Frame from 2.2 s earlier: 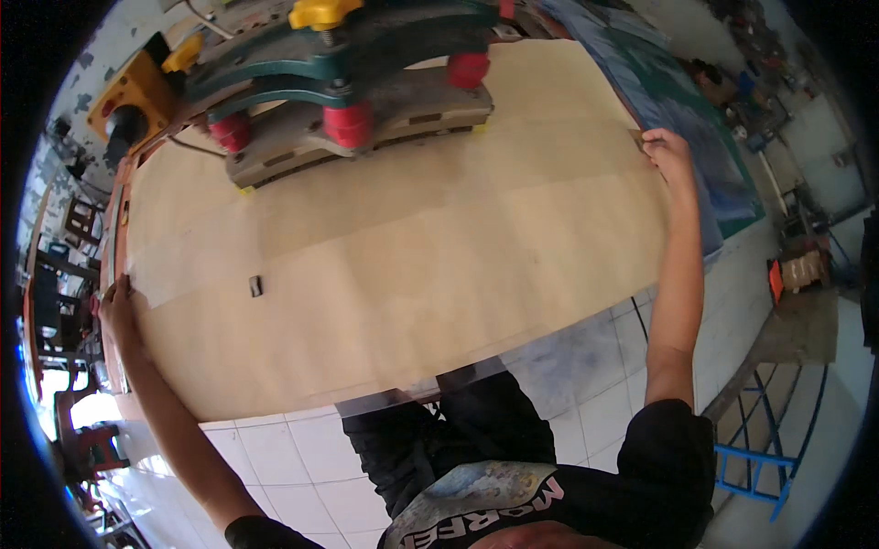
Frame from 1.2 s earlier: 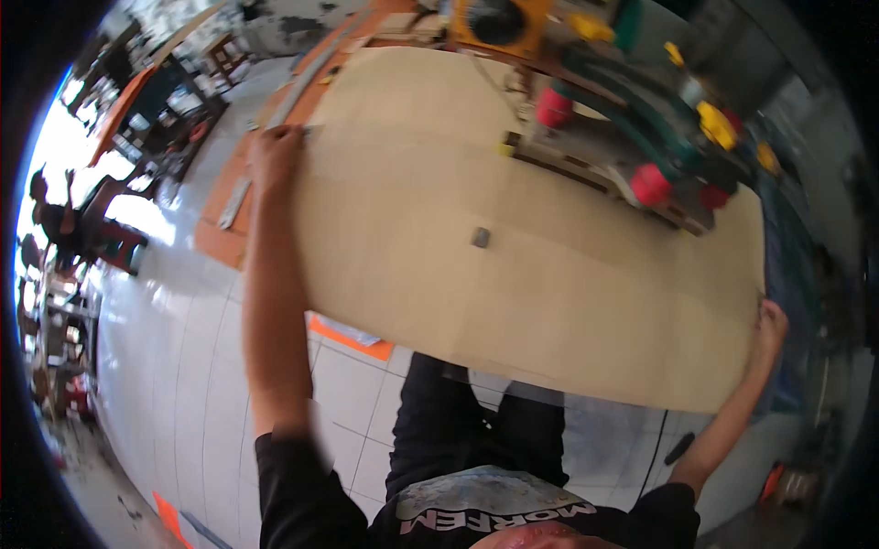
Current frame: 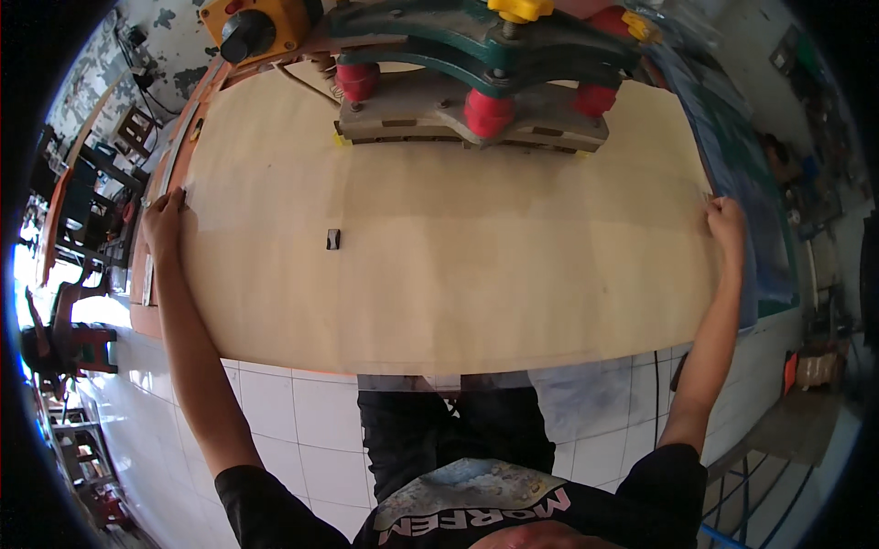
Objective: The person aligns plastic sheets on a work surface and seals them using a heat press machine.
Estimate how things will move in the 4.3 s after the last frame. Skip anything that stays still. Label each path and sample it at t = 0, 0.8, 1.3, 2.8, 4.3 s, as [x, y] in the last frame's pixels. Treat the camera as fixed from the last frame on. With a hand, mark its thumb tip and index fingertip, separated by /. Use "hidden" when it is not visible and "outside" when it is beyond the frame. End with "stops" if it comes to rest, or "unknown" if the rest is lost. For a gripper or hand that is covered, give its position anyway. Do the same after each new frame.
right hand: [710, 204]/[713, 206] [716, 199]/[715, 197] [717, 200]/[713, 200] [718, 197]/[715, 198] [761, 207]/[759, 204]

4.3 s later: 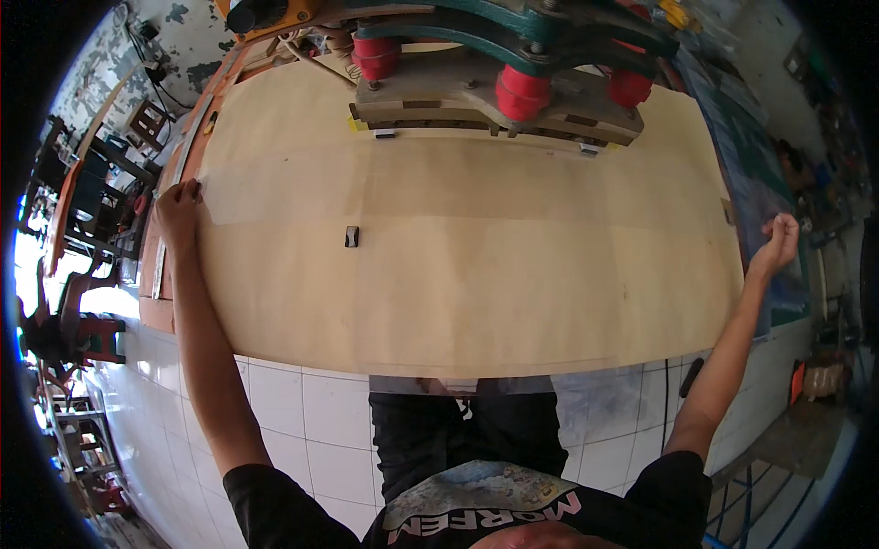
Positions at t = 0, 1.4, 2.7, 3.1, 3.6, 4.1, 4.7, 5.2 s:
right hand: [778, 215]/[776, 213] [737, 211]/[734, 211] stops

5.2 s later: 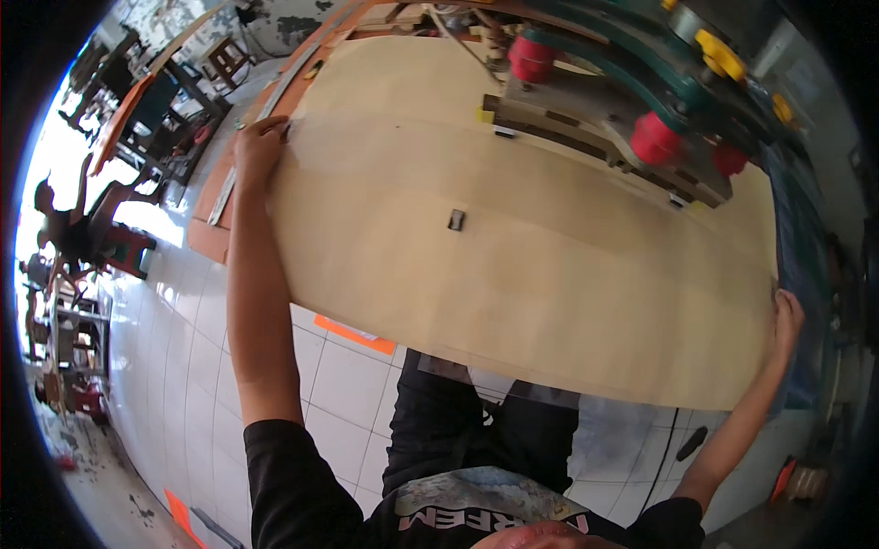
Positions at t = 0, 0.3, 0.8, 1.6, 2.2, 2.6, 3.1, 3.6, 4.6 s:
clear plastic sheet: [560, 224] [553, 231] [567, 239] [568, 240] [565, 238] [563, 234] stops
left hand: [281, 125]/[285, 119] [277, 126]/[283, 116] [270, 127]/[277, 117] [269, 129]/[278, 118] [262, 130]/[274, 118] [266, 131]/[277, 121] [274, 128]/[282, 117] stops

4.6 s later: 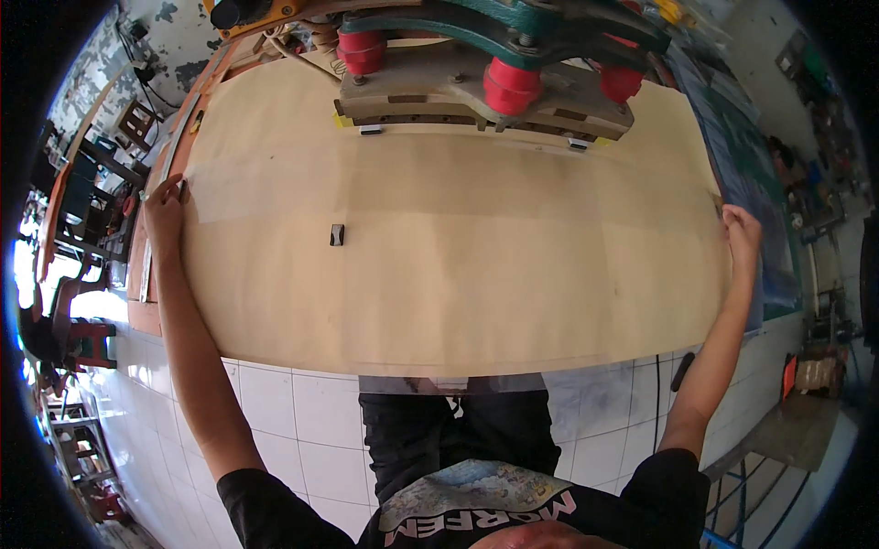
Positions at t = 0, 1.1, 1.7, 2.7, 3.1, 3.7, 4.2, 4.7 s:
left hand: [174, 186]/[179, 174] [175, 184]/[180, 172] [173, 187]/[178, 176] [176, 186]/[182, 175] [175, 186]/[181, 174] [150, 169]/[144, 161] unknown
right hand: [727, 211]/[725, 208] [726, 214]/[728, 212] [725, 218]/[726, 211] [727, 217]/[726, 213] [730, 217]/[727, 214] [741, 214]/[739, 209] [724, 237]/[721, 231] [720, 254]/[714, 248]

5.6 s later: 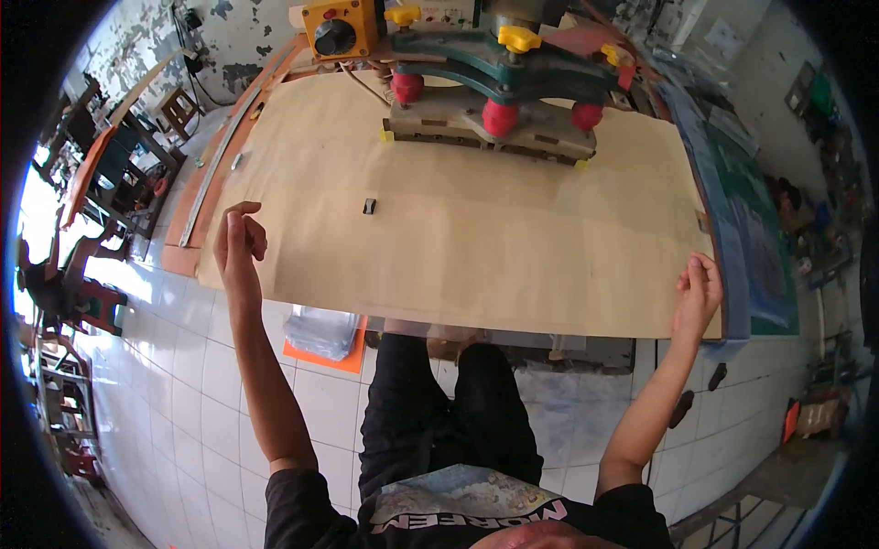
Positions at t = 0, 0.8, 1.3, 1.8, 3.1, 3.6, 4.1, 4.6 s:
left hand: [232, 214]/[258, 209] [233, 218]/[256, 220] [236, 217]/[258, 219] [236, 219]/[257, 219] [253, 221]/[266, 225] [269, 221]/[279, 227] [301, 235]/[298, 235] [356, 198]/[362, 170]
right hand: [696, 259]/[692, 256] [720, 266]/[707, 266] [723, 266]/[709, 267] [720, 268]/[707, 269] [694, 232]/[711, 228] [695, 232]/[713, 228] [708, 231]/[709, 221] [804, 321]/[813, 307]

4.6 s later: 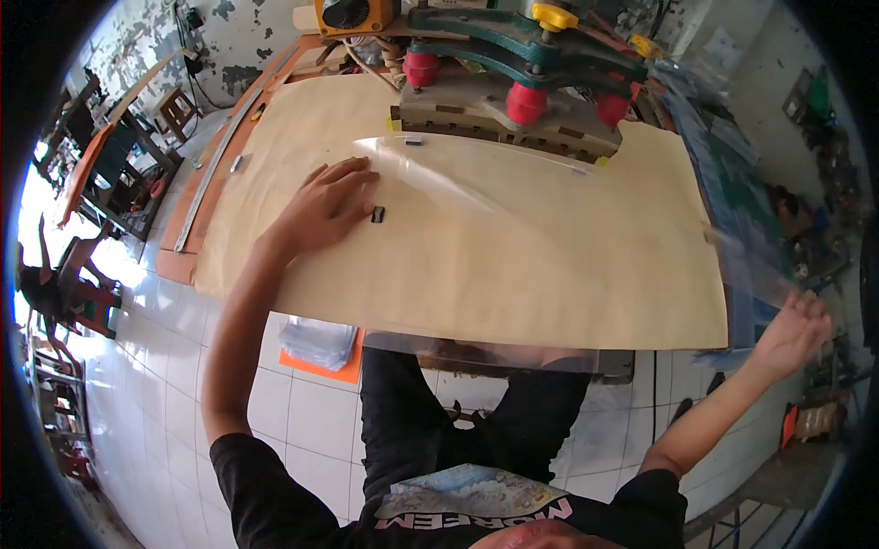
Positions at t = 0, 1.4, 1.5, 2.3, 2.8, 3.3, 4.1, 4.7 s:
clear plastic sheet: [497, 220] [482, 228] [482, 229] [498, 170] [501, 225] [482, 259] [476, 266] [476, 259]
left hand: [365, 202]/[372, 173] [365, 163]/[355, 157] [349, 160]/[337, 156] [342, 35]/[311, 63] [258, 122]/[252, 120] [226, 199]/[228, 198] [240, 162]/[239, 147] [248, 154]/[240, 155]
right hand: [812, 331]/[822, 318] [592, 250]/[608, 209] [623, 225]/[629, 206] [754, 189]/[756, 191] [777, 216]/[784, 227] [708, 256]/[723, 257] [712, 231]/[709, 219] [717, 226]/[719, 226]

